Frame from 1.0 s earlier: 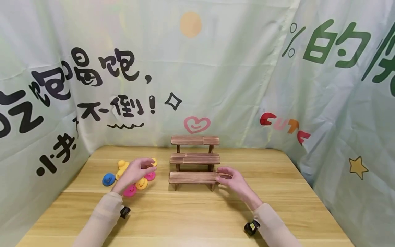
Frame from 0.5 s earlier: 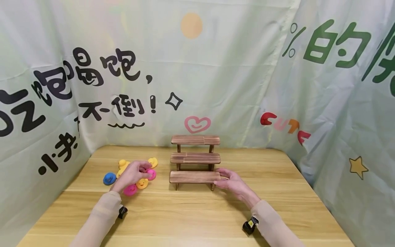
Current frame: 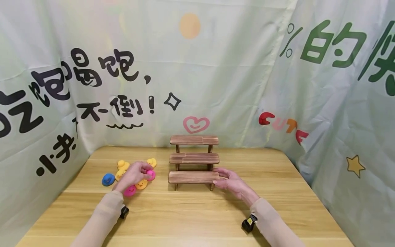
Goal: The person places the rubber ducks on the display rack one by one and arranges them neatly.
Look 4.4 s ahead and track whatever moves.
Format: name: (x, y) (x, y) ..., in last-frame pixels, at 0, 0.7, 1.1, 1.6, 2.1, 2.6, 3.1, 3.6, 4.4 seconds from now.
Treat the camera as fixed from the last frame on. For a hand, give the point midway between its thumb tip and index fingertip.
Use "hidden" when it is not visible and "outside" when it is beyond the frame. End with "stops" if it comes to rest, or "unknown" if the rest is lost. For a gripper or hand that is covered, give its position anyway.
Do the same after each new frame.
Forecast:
pink rubber duck: (151, 175) (151, 176) (153, 174) (157, 167) (159, 159) (161, 150) (169, 143) (174, 139) (184, 138)
left hand: (155, 175) (155, 176) (156, 173) (159, 168) (163, 159) (167, 150) (172, 143) (179, 137) (191, 137)

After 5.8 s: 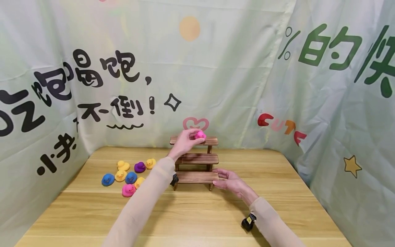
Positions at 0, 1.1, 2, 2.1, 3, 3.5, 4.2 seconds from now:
left hand: (207, 136) (213, 138) (213, 137) (213, 137) (199, 139) (185, 149) (164, 158)

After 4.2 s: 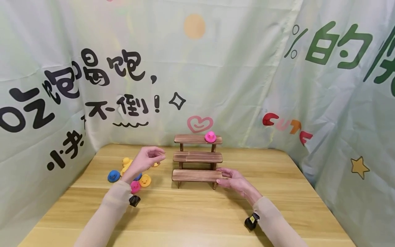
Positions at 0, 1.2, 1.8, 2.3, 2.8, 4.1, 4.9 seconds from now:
yellow rubber duck: (145, 180) (145, 180) (148, 181) (153, 172) (156, 167) (164, 148) (178, 137)
left hand: (168, 156) (149, 180) (151, 181) (156, 173) (160, 168) (168, 148) (183, 138)

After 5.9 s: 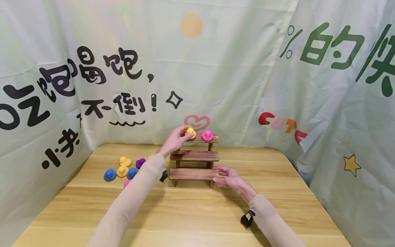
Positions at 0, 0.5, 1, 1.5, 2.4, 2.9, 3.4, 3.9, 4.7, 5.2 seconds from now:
left hand: (196, 132) (198, 133) (200, 134) (201, 134) (201, 134) (196, 130) (191, 133) (184, 137) (168, 147) (159, 160)

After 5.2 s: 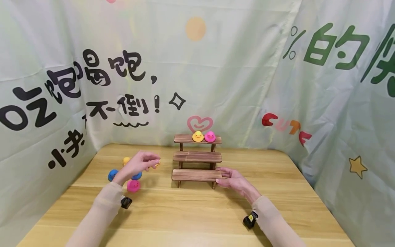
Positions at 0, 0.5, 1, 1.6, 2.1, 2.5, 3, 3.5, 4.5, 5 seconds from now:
pink rubber duck: (134, 186) (134, 186) (134, 186) (134, 186) (139, 183) (144, 177) (148, 172) (154, 164) (162, 158) (164, 151)
left hand: (162, 161) (151, 174) (140, 184) (139, 188) (143, 183) (147, 178) (152, 171) (158, 165) (168, 157) (171, 150)

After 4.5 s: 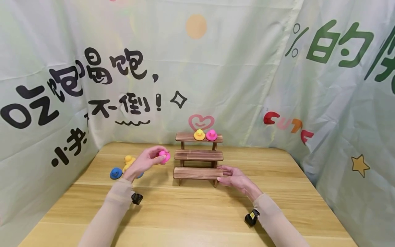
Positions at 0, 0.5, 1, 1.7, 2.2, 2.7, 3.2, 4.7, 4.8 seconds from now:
pink rubber duck: (164, 156) (165, 149) (168, 145) (173, 139) (179, 136) (185, 134) stops
left hand: (170, 155) (172, 148) (174, 146) (178, 139) (184, 135) (190, 134) (192, 134) (185, 129) (183, 128)

